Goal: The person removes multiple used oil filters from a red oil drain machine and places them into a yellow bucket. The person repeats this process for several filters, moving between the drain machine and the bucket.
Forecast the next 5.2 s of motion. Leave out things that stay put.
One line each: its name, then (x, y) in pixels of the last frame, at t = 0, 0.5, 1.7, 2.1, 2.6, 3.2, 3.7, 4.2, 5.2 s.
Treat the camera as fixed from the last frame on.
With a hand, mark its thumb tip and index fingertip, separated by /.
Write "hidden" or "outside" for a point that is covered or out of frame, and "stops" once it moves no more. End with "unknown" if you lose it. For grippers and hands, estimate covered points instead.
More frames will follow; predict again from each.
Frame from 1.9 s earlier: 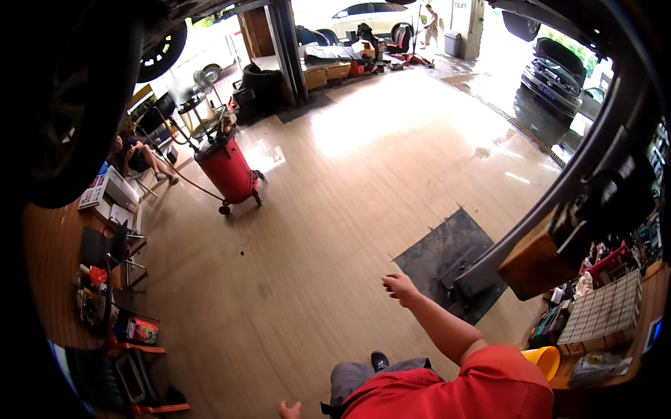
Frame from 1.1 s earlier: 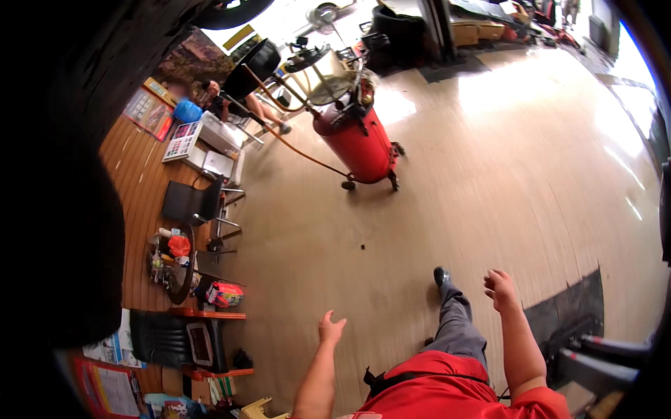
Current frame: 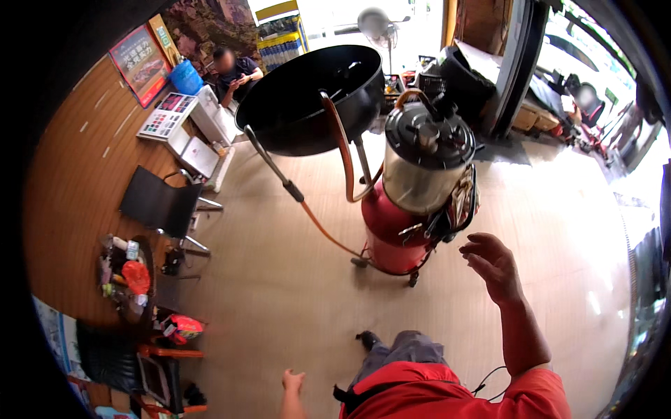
black oil filter: hidden hidden (355, 38) (358, 19) (337, 30) hidden hidden hidden hidden
left hand: (304, 376)/(290, 373) (299, 365)/(288, 363) (266, 338)/(257, 336) (268, 330)/(257, 324) (273, 340)/(261, 335) (290, 351)/(279, 350) (285, 343)/(274, 342) (294, 358)/(282, 357) (294, 352)/(283, 350)
right hand: (471, 258)/(471, 239) (404, 84)/(401, 70) (360, 34)/(358, 25) (370, 3)/(359, 4) (338, 19)/(338, 18) (320, 79)/(314, 68) (343, 96)/(340, 97) (347, 100)/(342, 99) (350, 112)/(352, 105)

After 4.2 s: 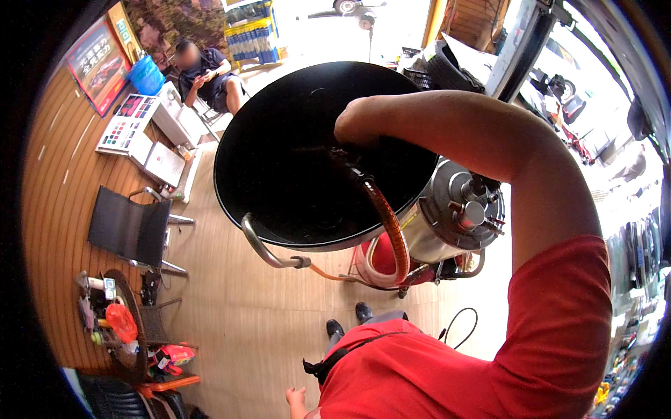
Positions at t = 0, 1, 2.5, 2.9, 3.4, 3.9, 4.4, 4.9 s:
black oil filter: hidden hidden (399, 59) (400, 71) (381, 105) (403, 94) (400, 91) (413, 84)
left hand: (306, 388)/(293, 387) (305, 383)/(292, 381) (292, 380)/(282, 378) (289, 376)/(277, 373) (283, 372)/(280, 345) (360, 167)/(366, 147) (340, 179)/(343, 165) (344, 127)/(360, 103)
right hand: (369, 146)/(361, 141) (378, 169)/(376, 153) (425, 74)/(401, 49) (418, 88)/(399, 65) (416, 100)/(407, 80) (433, 98)/(420, 75) (431, 95)/(410, 68) (446, 95)/(436, 76)

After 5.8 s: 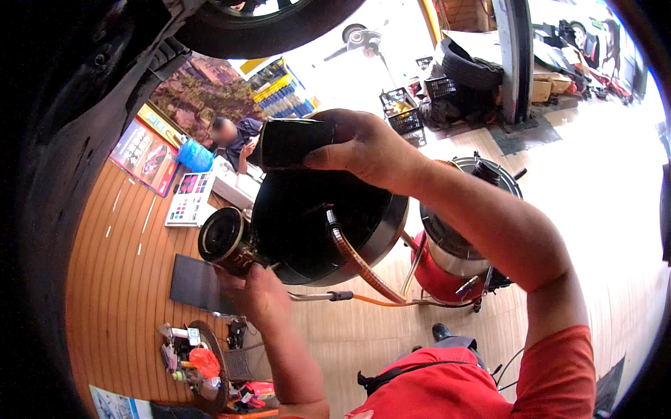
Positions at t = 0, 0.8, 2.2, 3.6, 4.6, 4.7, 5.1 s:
black oil filter: (297, 145) (457, 388) hidden hidden hidden hidden hidden
left hand: (252, 266)/(219, 243) (405, 368)/(415, 331) unknown
right hand: (314, 171)/(311, 133) (464, 416)/(473, 362) unknown

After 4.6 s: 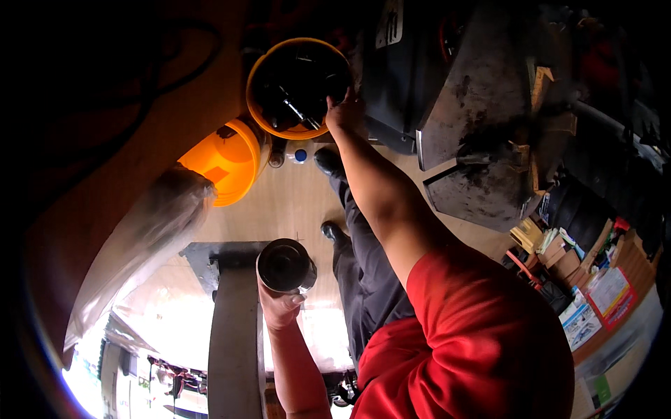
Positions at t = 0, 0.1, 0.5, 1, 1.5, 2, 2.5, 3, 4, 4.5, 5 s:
dark oil filter with label: (286, 267) (286, 267) (286, 218) (318, 145) (331, 116) (330, 115) hidden hidden hidden hidden hidden
left hand: (299, 301)/(278, 250) (301, 298)/(278, 249) (296, 235)/(282, 211) (326, 170)/(300, 148) (300, 258)/(279, 248) (330, 254)/(306, 241) (355, 299)/(339, 298) (485, 297)/(487, 294) (453, 314)/(457, 308) (428, 350)/(432, 346) (411, 361)/(414, 357)
right hand: (328, 98)/(354, 85) (327, 97)/(351, 83) (313, 130)/(324, 126) (316, 140)/(311, 137) (316, 123)/(337, 115) (323, 128)/(338, 126) (324, 187)/(330, 181) (329, 250)/(327, 242) (341, 350)/(336, 346) (323, 356)/(319, 353) (326, 363)/(323, 359)

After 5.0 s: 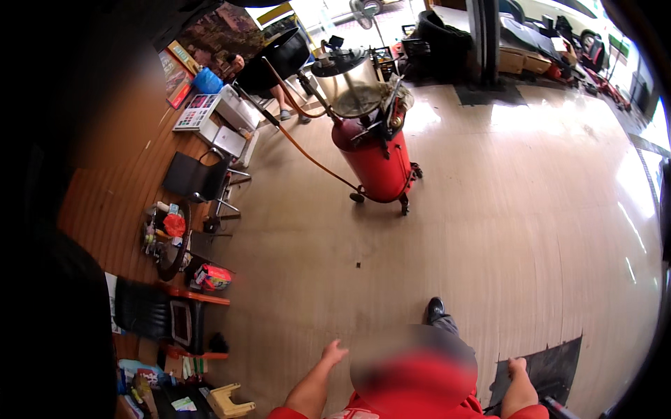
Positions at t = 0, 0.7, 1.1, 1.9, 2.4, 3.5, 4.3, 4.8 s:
black oil filter with white print: hidden hidden hidden (281, 49) (284, 39) (275, 14) (279, 19) (278, 20)
left hand: (347, 350)/(338, 341) (328, 303)/(319, 303) (291, 245)/(284, 245) (306, 255)/(301, 261) (300, 260)/(295, 266) (297, 253)/(290, 256) stops
right hand: (508, 356)/(510, 358) (428, 146)/(434, 144) (370, 75)/(374, 64) (303, 49)/(300, 48) (293, 39)/(289, 37) (280, 4)/(275, 11) (285, 13)/(278, 13) (283, 17)/(277, 15)

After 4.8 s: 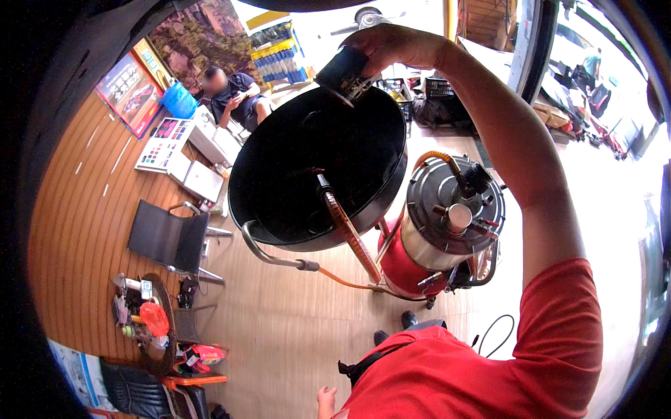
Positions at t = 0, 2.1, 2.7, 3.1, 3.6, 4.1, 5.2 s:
black oil filter with white print: (347, 75) (355, 99) (354, 92) (352, 95) (353, 93) (358, 96) (371, 94)
right hand: (369, 76)/(341, 58) (373, 111)/(366, 79) (373, 108)/(369, 76) (370, 112)/(369, 79) (369, 110)/(371, 75) (372, 108)/(377, 75) (382, 99)/(386, 93)

